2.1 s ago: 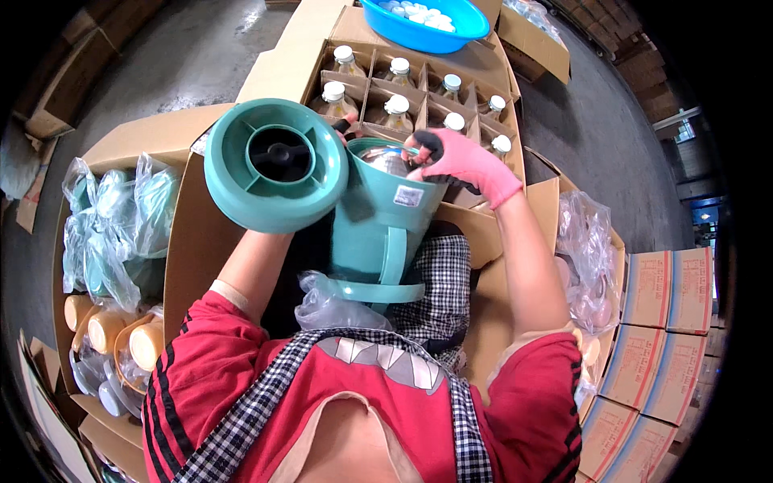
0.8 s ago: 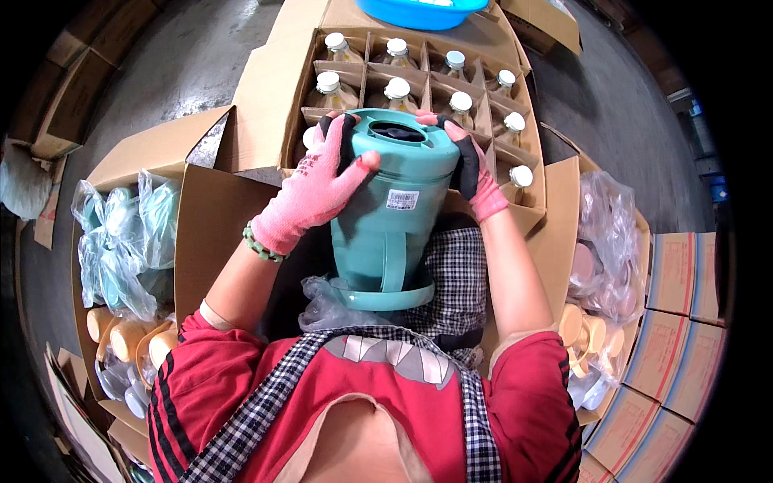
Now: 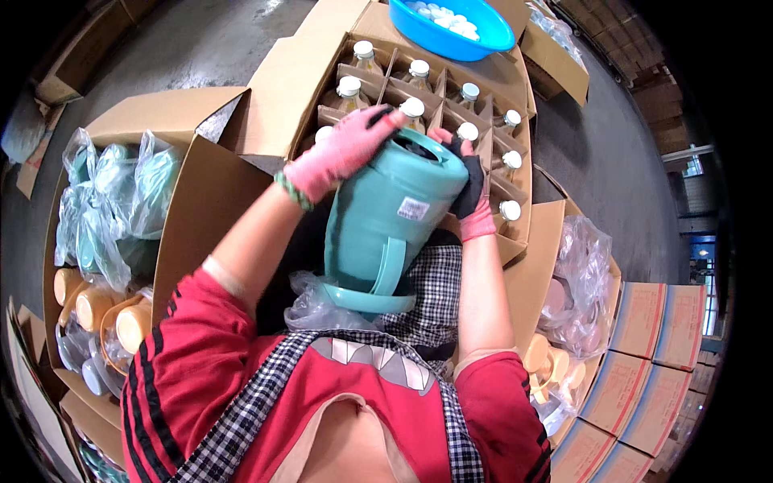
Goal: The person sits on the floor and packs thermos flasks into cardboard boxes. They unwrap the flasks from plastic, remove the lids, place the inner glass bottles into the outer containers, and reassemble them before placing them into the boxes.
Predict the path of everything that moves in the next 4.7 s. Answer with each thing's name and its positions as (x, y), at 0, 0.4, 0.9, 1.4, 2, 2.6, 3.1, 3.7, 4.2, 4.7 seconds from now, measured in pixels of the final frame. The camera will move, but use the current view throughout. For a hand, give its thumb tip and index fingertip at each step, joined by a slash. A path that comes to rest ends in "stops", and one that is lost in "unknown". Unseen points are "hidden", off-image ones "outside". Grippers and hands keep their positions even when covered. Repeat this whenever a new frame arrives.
teal thermos flask: (384, 227) (388, 220) (370, 216) (386, 229) (380, 226) (380, 248) (374, 243) (380, 242) (381, 238) (396, 240)
teal thermos base cap: (417, 155) (419, 150) (390, 145) (423, 159) (410, 160) (425, 212) (424, 207) (423, 201) (416, 180) (440, 158)
clear plastic bag: (319, 308) (319, 308) (319, 308) (319, 308) (319, 308) (319, 308) (319, 308) (319, 308) (319, 308) (264, 267)
left hand: (397, 117)/(379, 109) (380, 116)/(380, 118) (347, 117)/(356, 125) (384, 136)/(373, 123) (381, 133)/(378, 126) (372, 143)/(407, 159) (365, 140)/(399, 153) (368, 137)/(399, 151) (357, 136)/(381, 149) (189, 207)/(194, 207)
right hand: (470, 137)/(434, 132) (490, 142)/(467, 145) (442, 163)/(431, 147) (474, 141)/(453, 142) (474, 147)/(442, 151) (435, 223)/(434, 206) (411, 201)/(431, 199) (399, 189)/(426, 188) (360, 303)/(371, 303) (402, 319)/(402, 310)

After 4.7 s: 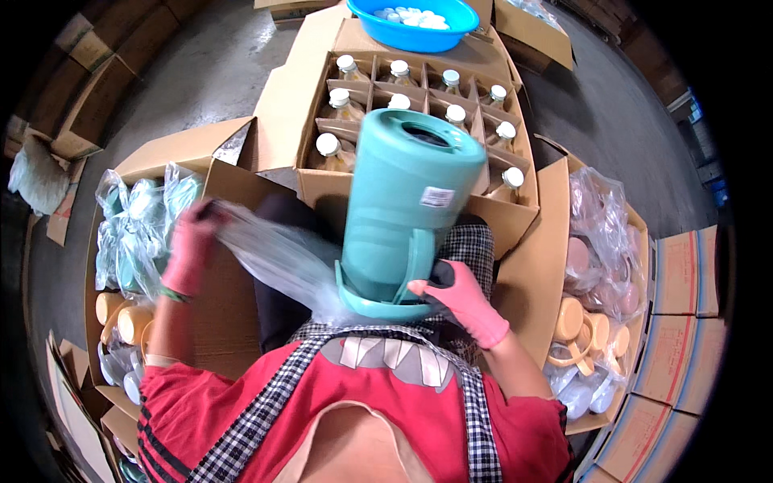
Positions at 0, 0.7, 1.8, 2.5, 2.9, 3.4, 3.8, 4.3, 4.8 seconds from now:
teal thermos flask: (399, 217) (392, 211) (392, 211) (397, 206) (436, 196) (392, 147) (367, 195) (443, 247) (627, 351)
teal thermos base cap: (424, 138) (414, 146) (414, 146) (419, 142) (483, 159) hidden hidden hidden hidden
clear plastic bag: (284, 260) (276, 69) (424, 88) (384, 159) (422, 139) (446, 187) (381, 232) (403, 244) (614, 311)
clear plastic bag: (585, 270) (585, 270) (585, 270) (585, 270) (585, 270) (585, 270) (585, 270) (585, 270) (571, 262)
left hand: (214, 213)/(218, 213) (288, 202)/(284, 187) (329, 150)/(339, 145) (340, 317)/(349, 285) (267, 236)/(272, 222) (310, 189)/(316, 174) (256, 183)/(261, 166) (418, 297)/(439, 279) (547, 147)/(546, 118)
right hand: (412, 287)/(413, 280) (420, 239)/(428, 218) (463, 180)/(461, 167) (466, 243)/(452, 217) (410, 229)/(415, 227) (461, 211)/(476, 191) (392, 291)/(400, 257) (417, 313)/(402, 304) (552, 379)/(548, 363)

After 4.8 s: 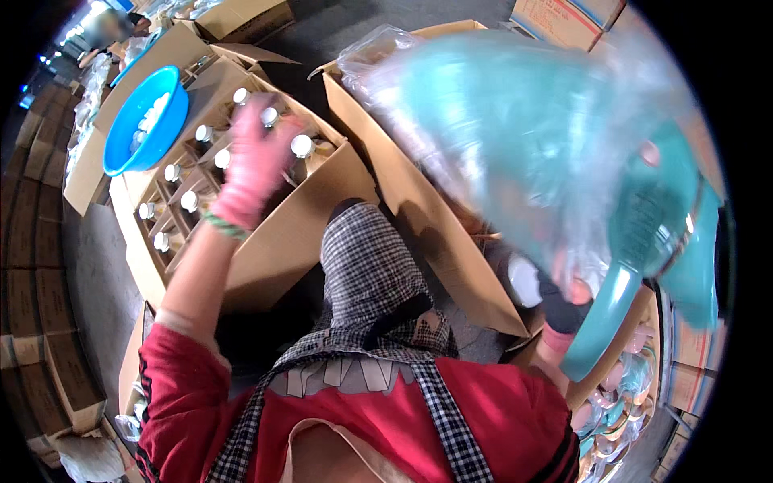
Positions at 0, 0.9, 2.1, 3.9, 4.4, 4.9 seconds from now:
teal thermos flask: (568, 163) (630, 250) (497, 95) (451, 144) (467, 150) (436, 153)
clear plastic bag: (519, 145) (624, 237) (464, 114) (458, 161) (463, 132) (426, 169)
pink thermos flask: (441, 147) (424, 157) (158, 92) hidden (171, 366) (237, 333)
clear plastic bag: (453, 150) (428, 157) (165, 103) hidden (143, 376) (251, 366)
left hand: (297, 119)/(276, 101) (449, 124)/(442, 118) (96, 103)/(102, 113) unknown
right hand: (513, 264)/(499, 253) (584, 339)/(580, 330) (558, 156)/(548, 149) (480, 134)/(467, 112) (461, 179)/(462, 145) (289, 331)/(265, 277)

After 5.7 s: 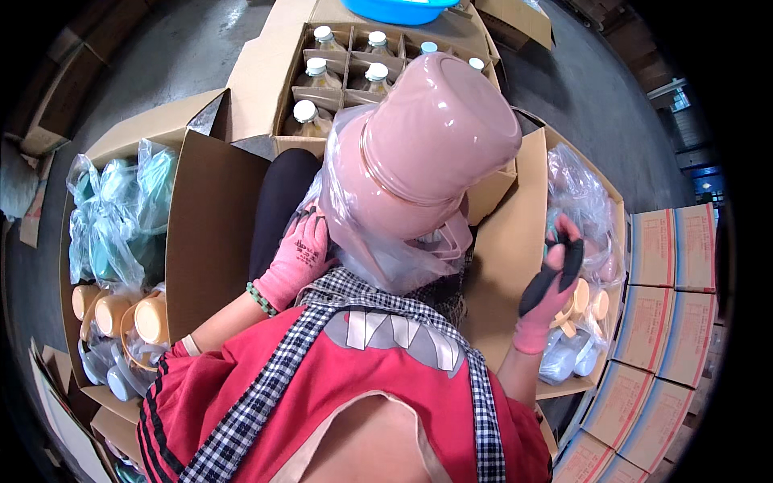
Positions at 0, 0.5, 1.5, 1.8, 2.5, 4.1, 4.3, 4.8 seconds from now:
pink thermos flask: (411, 169) (475, 119) (409, 198) (431, 210) (441, 197) (367, 163) (364, 159) (365, 166)
pink thermos base cap: hidden hidden hidden (542, 159) (535, 138) (375, 87) (373, 88) (380, 89)
clear plastic bag: (380, 242) (347, 209) (250, 151) (238, 139) stops
left hand: (335, 264)/(327, 215) (316, 232)/(318, 220) (277, 215)/(293, 189) (318, 258)/(340, 213) (346, 285)/(318, 205) (354, 73)/(346, 74) (368, 77)/(363, 70) (364, 75)/(358, 63)
right hand: (546, 243)/(557, 221) (563, 189)/(562, 161) (454, 242)/(464, 200) (435, 256)/(446, 238) (445, 241)/(456, 223) (409, 74)/(412, 74) (414, 75)/(413, 78) (431, 80)/(409, 86)

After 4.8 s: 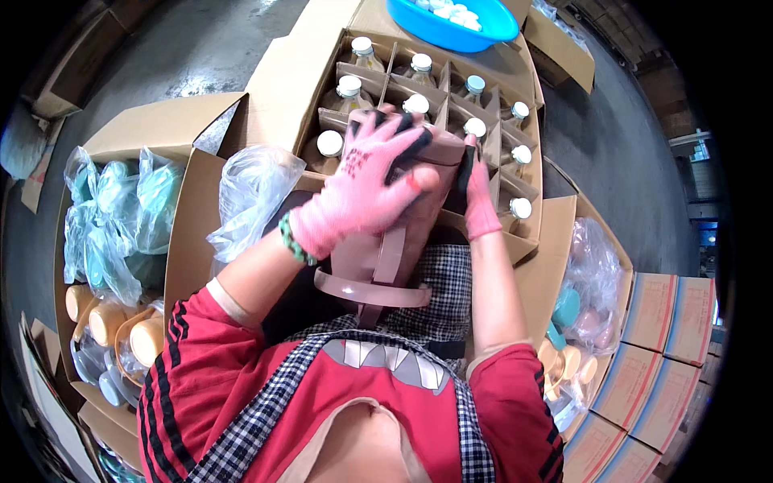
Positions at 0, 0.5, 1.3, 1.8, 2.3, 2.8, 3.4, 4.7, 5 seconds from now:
pink thermos base cap: (417, 140) (412, 137) (466, 148) (309, 49) (288, 101) (291, 102) (256, 85) (275, 168) (390, 70)
silver glass flask liner: (511, 217) (511, 217) hidden hidden (496, 217) (539, 194) (407, 17) (394, 170) (401, 165)
left hand: (405, 138)/(400, 113) (379, 121)/(368, 103) (401, 192)/(414, 115) (273, 100)/(267, 76) (250, 129)/(264, 113) (256, 131)/(268, 113) (328, 40)/(348, 28) (313, 136)/(337, 126) (332, 72)/(322, 32)
right hand: (474, 134)/(447, 131) (475, 130)/(452, 131) (586, 214)/(577, 136) (517, 167)/(511, 155) (495, 205)/(516, 190) (577, 177)/(592, 171) (521, 125)/(508, 105) (394, 191)/(417, 164) (512, 67)/(449, 72)

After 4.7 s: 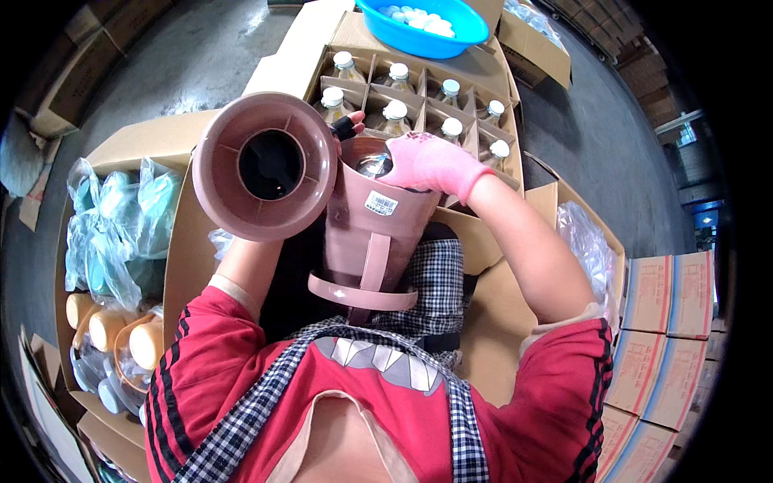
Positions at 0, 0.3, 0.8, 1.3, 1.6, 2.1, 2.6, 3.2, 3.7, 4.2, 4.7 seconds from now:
pink thermos flask: (377, 229) (373, 218) (374, 211) (380, 221) (371, 215) (373, 220) (376, 214) (371, 213) (371, 212) (361, 207) (371, 226)
pink thermos base cap: (267, 165) (365, 74) (392, 139) (404, 143) (390, 141) (399, 147) (403, 142) (391, 143) (395, 143) (372, 138) (398, 164)
left hand: (300, 135)/(321, 126) (314, 79)/(305, 45) (371, 148)/(360, 108) (393, 172)/(376, 129) (350, 118)/(361, 111) (384, 137)/(367, 122) (384, 106)/(380, 114) (358, 110)/(366, 115) (350, 118)/(347, 117) (351, 113)/(359, 115) (346, 119)/(380, 131)
right hand: (377, 184)/(399, 160) (473, 59)/(419, 72) (446, 126)/(422, 126) (444, 123)/(416, 125) (451, 128)/(427, 137) (439, 124)/(414, 126) (454, 125)/(428, 122) (452, 127)/(424, 130) (472, 119)/(440, 121) (438, 133)/(421, 126) (443, 155)/(437, 143)

